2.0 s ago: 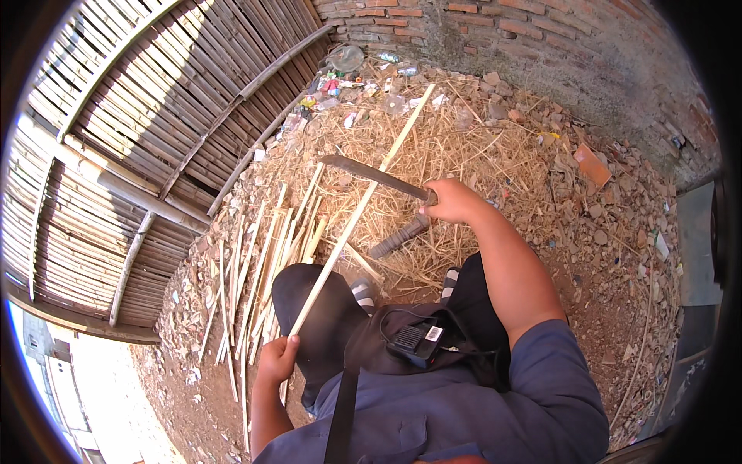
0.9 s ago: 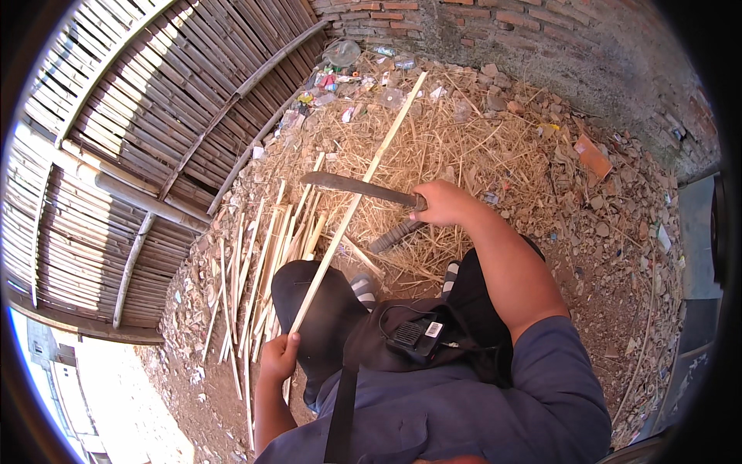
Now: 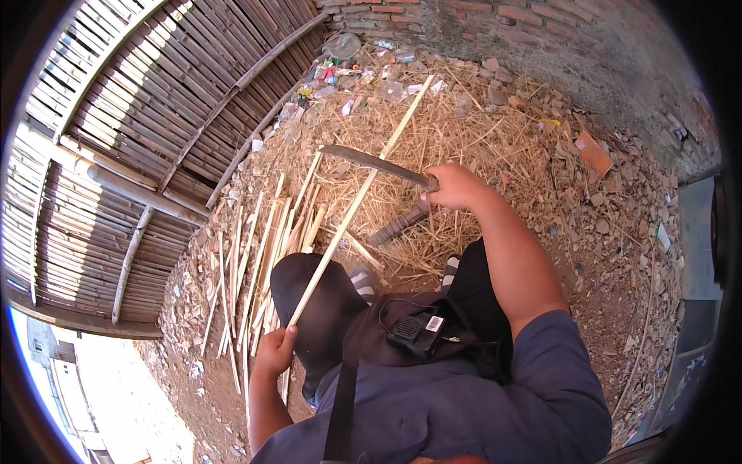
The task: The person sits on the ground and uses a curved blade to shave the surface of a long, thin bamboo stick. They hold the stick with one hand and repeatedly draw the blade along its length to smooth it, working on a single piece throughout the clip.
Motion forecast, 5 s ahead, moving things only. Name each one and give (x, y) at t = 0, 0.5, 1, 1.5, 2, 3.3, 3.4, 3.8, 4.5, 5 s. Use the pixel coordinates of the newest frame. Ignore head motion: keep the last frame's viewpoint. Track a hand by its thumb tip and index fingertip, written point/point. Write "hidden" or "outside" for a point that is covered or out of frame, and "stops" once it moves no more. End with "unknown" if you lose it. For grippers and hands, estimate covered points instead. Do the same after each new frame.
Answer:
long thin bamboo stick: (348, 218) (348, 216) (356, 229) (368, 231) (375, 213) (377, 216) (377, 216) (379, 217) (382, 213) (372, 226)
curved machete blade: (383, 165) (383, 157) (353, 211) (350, 191) (372, 137) (373, 136) (372, 139) (373, 139) (368, 136) (343, 174)
left hand: (294, 327)/(288, 346) (295, 328)/(289, 346) (297, 333)/(282, 336) (302, 333)/(283, 325) (304, 330)/(281, 317) outside outside/(394, 463) outside (305, 343)/(271, 321) (301, 347)/(288, 354)
right hand: (425, 200)/(432, 190) (426, 196)/(431, 186) (404, 232)/(405, 216) (396, 232)/(392, 217) (394, 209)/(390, 199) (403, 202)/(400, 194) (402, 203)/(399, 194) (404, 204)/(402, 194) (407, 202)/(405, 190) (398, 210)/(404, 192)

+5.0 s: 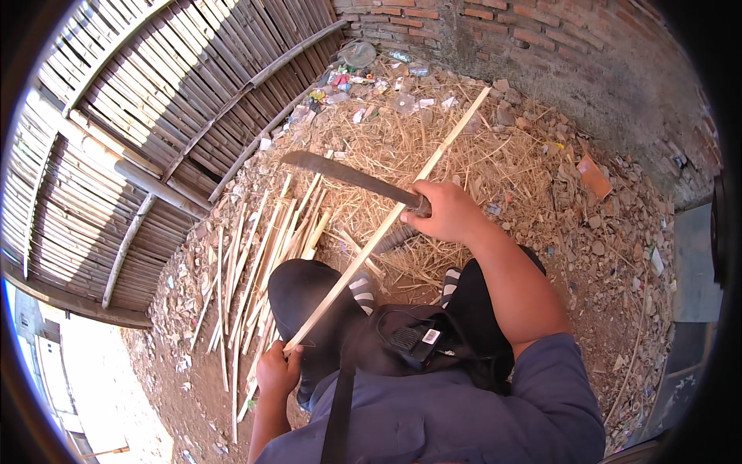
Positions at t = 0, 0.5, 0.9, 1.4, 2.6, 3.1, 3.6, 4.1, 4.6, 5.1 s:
long thin bamboo stick: (381, 231) (389, 214) (382, 212) (385, 229) (381, 213) (381, 217) (381, 217) (380, 214) (383, 219) (382, 227)
curved machete blade: (359, 179) (397, 159) (382, 180) (364, 234) (387, 177) (370, 214) (367, 223) (395, 169) (388, 181) (376, 207)
left hand: (300, 347)/(286, 353) (304, 337)/(291, 345) stops
right hand: (410, 217)/(416, 200) (436, 203)/(440, 194) (424, 222)/(431, 211) (415, 250)/(418, 235) (428, 219)/(437, 209) (422, 233)/(430, 219) (421, 238)/(426, 223) (431, 210)/(441, 200) (426, 219)/(435, 207) (422, 231)/(428, 219)

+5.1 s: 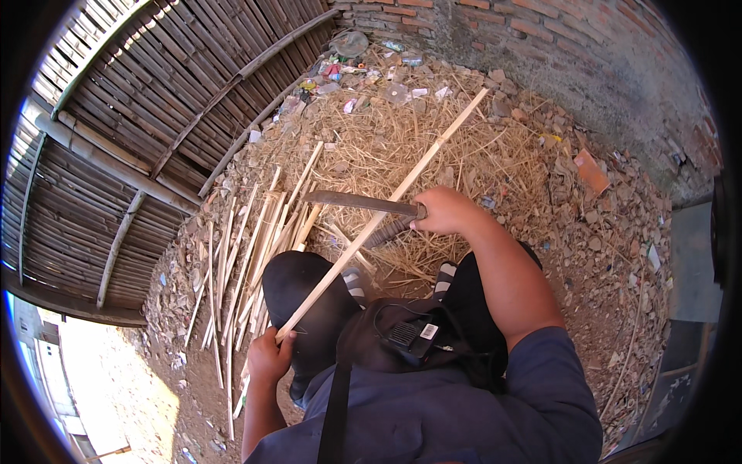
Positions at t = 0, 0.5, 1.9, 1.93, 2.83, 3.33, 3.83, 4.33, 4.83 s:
curved machete blade: (366, 202) (385, 173) (397, 156) (398, 157) (384, 173) (392, 161) (371, 193) stops
right hand: (414, 228)/(421, 215) (424, 211)/(433, 199) (434, 200)/(447, 191) (433, 202)/(445, 191) (427, 208)/(437, 196) (430, 203)/(441, 193) (421, 220)/(428, 205) stops

